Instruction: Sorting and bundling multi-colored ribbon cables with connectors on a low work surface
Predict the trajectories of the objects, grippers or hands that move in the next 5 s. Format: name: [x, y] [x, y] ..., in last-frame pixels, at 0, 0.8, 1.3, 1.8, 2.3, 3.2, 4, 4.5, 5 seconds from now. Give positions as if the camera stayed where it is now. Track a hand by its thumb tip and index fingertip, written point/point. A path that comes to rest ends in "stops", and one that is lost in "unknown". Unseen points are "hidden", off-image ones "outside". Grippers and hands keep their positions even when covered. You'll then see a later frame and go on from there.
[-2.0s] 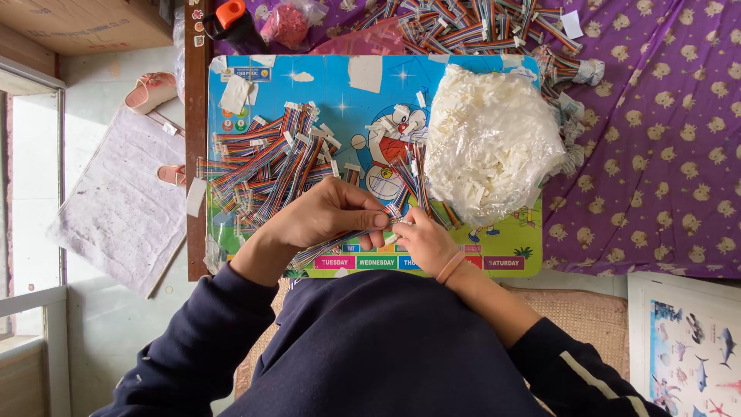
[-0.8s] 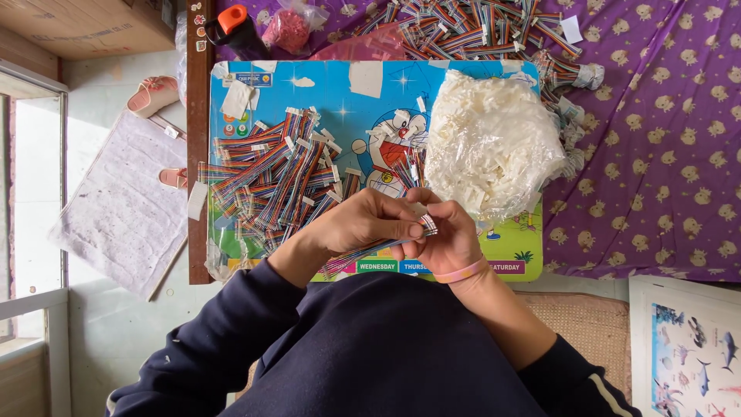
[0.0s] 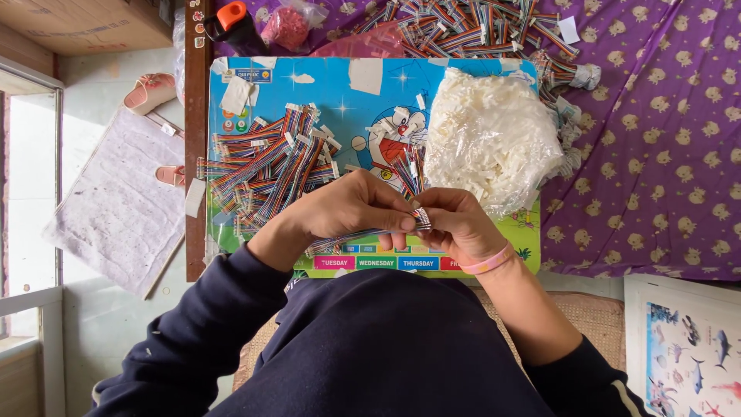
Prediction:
multi-colored ribbon cable: [357, 235] [347, 227] [348, 221] [347, 218] [347, 223] [340, 223] [336, 212] [347, 186] [350, 171]
left hand: [413, 229]/[418, 231] [410, 228]/[409, 233] [411, 223]/[413, 228] [410, 219]/[409, 224] [412, 223]/[409, 228] [401, 215]/[402, 232] [410, 198]/[406, 209] [406, 211]/[399, 211] [410, 202]/[399, 205]
right hand: [422, 216]/[411, 206] [431, 220]/[413, 202] [432, 217]/[414, 196] [430, 212]/[413, 195] [430, 213]/[417, 203] [412, 216]/[408, 210] [413, 197]/[407, 193] [430, 190]/[416, 184] [427, 194]/[415, 187]

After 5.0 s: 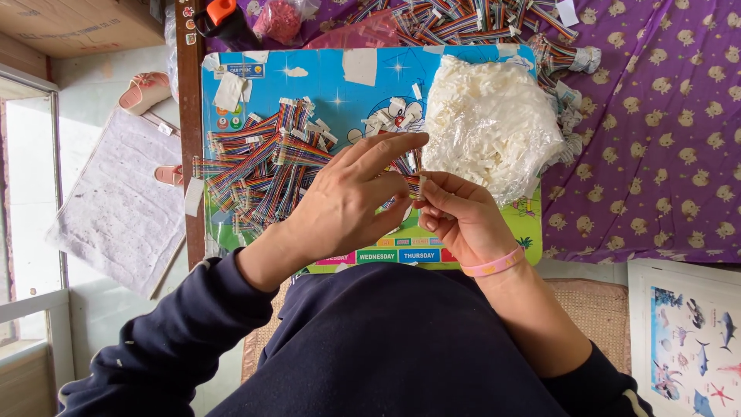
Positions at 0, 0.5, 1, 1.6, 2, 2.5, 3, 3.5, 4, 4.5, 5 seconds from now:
multi-colored ribbon cable: [347, 166] [345, 165] [335, 165] [301, 158] stops
multi-colored ribbon cable: hidden hidden hidden [416, 181] [418, 160] [416, 139] [394, 185] [396, 223] [391, 226] [383, 224] [383, 225]
left hand: [410, 195]/[399, 198] [407, 191]/[401, 195] [384, 178]/[381, 188] [402, 208]/[394, 207] [420, 185]/[446, 193] [431, 198]/[438, 215] [414, 146]/[421, 157] [428, 201]/[429, 215] [423, 206]/[427, 216] [434, 188]/[438, 199] [425, 191]/[432, 201]
right hand: [427, 186]/[415, 180] [429, 186]/[416, 179] [414, 183]/[404, 184] [424, 215]/[434, 215] [437, 198]/[427, 203] [425, 213]/[422, 225] [425, 208]/[422, 237] [436, 156]/[438, 195] [445, 152]/[442, 201] [439, 144]/[429, 185] [446, 149]/[419, 153]

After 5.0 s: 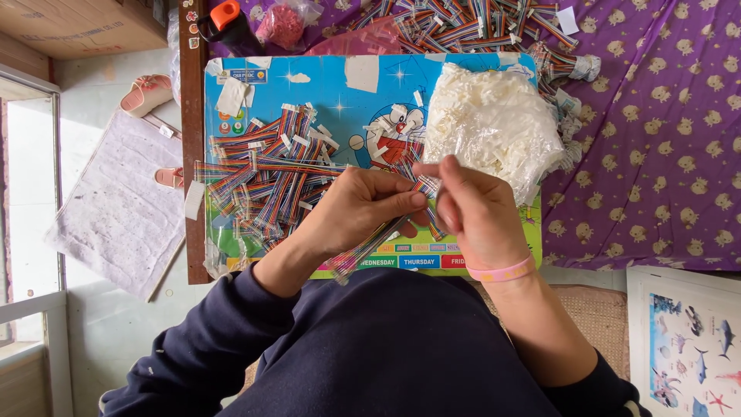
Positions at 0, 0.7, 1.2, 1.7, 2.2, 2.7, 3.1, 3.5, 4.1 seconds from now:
multi-colored ribbon cable: [382, 234] [359, 245] [350, 241] [347, 238] [346, 240] [344, 236] [346, 238] [337, 236] [347, 229]
left hand: [424, 201]/[431, 211] [415, 230]/[422, 236] [410, 237]/[414, 239] [411, 234]/[412, 238] [411, 223]/[411, 231] [408, 219]/[411, 232] [410, 218]/[413, 236] [402, 222]/[403, 237] [402, 207]/[392, 223]
right hand: [445, 159]/[418, 162] [428, 212]/[417, 190] [438, 223]/[420, 213] [435, 222]/[421, 212] [424, 216]/[420, 211] [422, 223]/[419, 219] [417, 221]/[415, 216] [407, 226]/[409, 220] [409, 210]/[406, 205]

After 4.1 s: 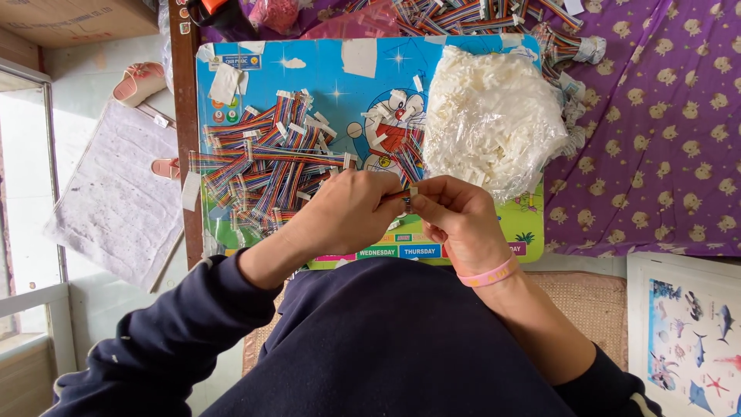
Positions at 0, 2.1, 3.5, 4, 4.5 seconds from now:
multi-colored ribbon cable: [347, 220] [307, 175] stops
multi-colored ribbon cable: hidden [422, 142] [397, 133] [385, 139] [385, 217]
left hand: [404, 197]/[394, 213] outside/[197, 378] [409, 178]/[415, 190] [402, 137]/[415, 148] [431, 160]/[428, 175]
right hand: [411, 200]/[408, 195] [421, 212]/[406, 208] [417, 207]/[422, 229] [410, 211]/[417, 233] [449, 165]/[433, 192]

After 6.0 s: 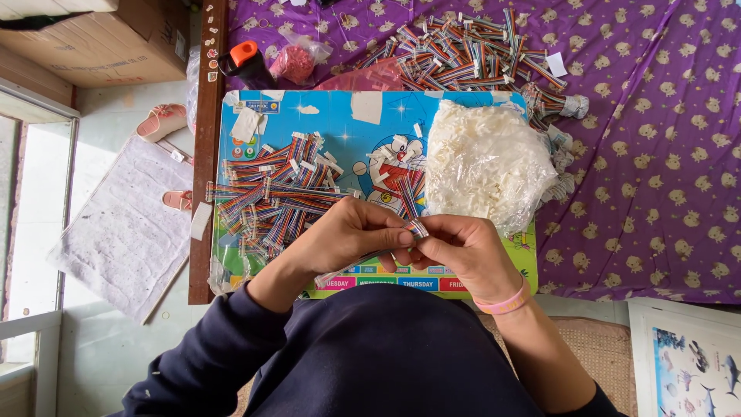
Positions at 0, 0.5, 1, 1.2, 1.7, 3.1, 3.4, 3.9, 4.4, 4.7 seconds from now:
multi-colored ribbon cable: [364, 257] [352, 253] [351, 253] [351, 251] [349, 253] stops
left hand: [415, 241]/[420, 249] [411, 254]/[410, 259] [412, 251]/[412, 258] [411, 251]/[413, 258] [410, 253]/[412, 259] [408, 248]/[404, 257] [406, 238]/[408, 255] [403, 233]/[400, 255] [399, 225]/[391, 239] [390, 228]/[385, 241]
right hand: [413, 244]/[404, 232] [434, 243]/[421, 233] [435, 243]/[422, 233] [436, 243]/[423, 235] [432, 243]/[421, 235] [413, 244]/[412, 242] [419, 230]/[416, 229] [410, 231]/[409, 232] [410, 224]/[407, 223] [404, 225]/[400, 224]

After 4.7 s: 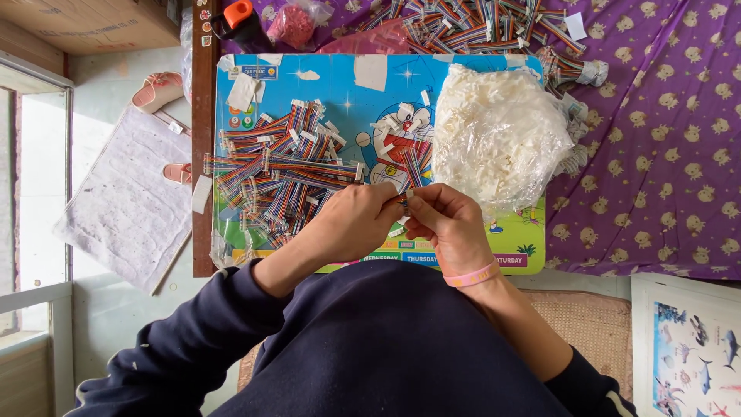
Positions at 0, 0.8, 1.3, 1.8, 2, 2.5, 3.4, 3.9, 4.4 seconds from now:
multi-colored ribbon cable: [347, 228] [345, 229] [348, 229] [358, 237] [355, 235] [308, 179] stops
multi-colored ribbon cable: hidden hidden hidden [415, 174] [415, 174] [415, 174] [426, 144] [421, 116] [391, 138]
left hand: [396, 202]/[391, 216] [392, 204]/[385, 216] [389, 196]/[389, 197] [399, 202]/[393, 209] [398, 199]/[392, 207] [397, 176]/[390, 176] [422, 186]/[424, 194] [426, 180]/[430, 197] [389, 110]/[404, 119]
right hand: [411, 199]/[407, 198] [411, 200]/[407, 199] [417, 193]/[405, 187] [413, 203]/[408, 201] [411, 205]/[404, 203] [397, 233]/[403, 232] [427, 192]/[427, 199] [422, 198]/[429, 213] [417, 209]/[426, 230]

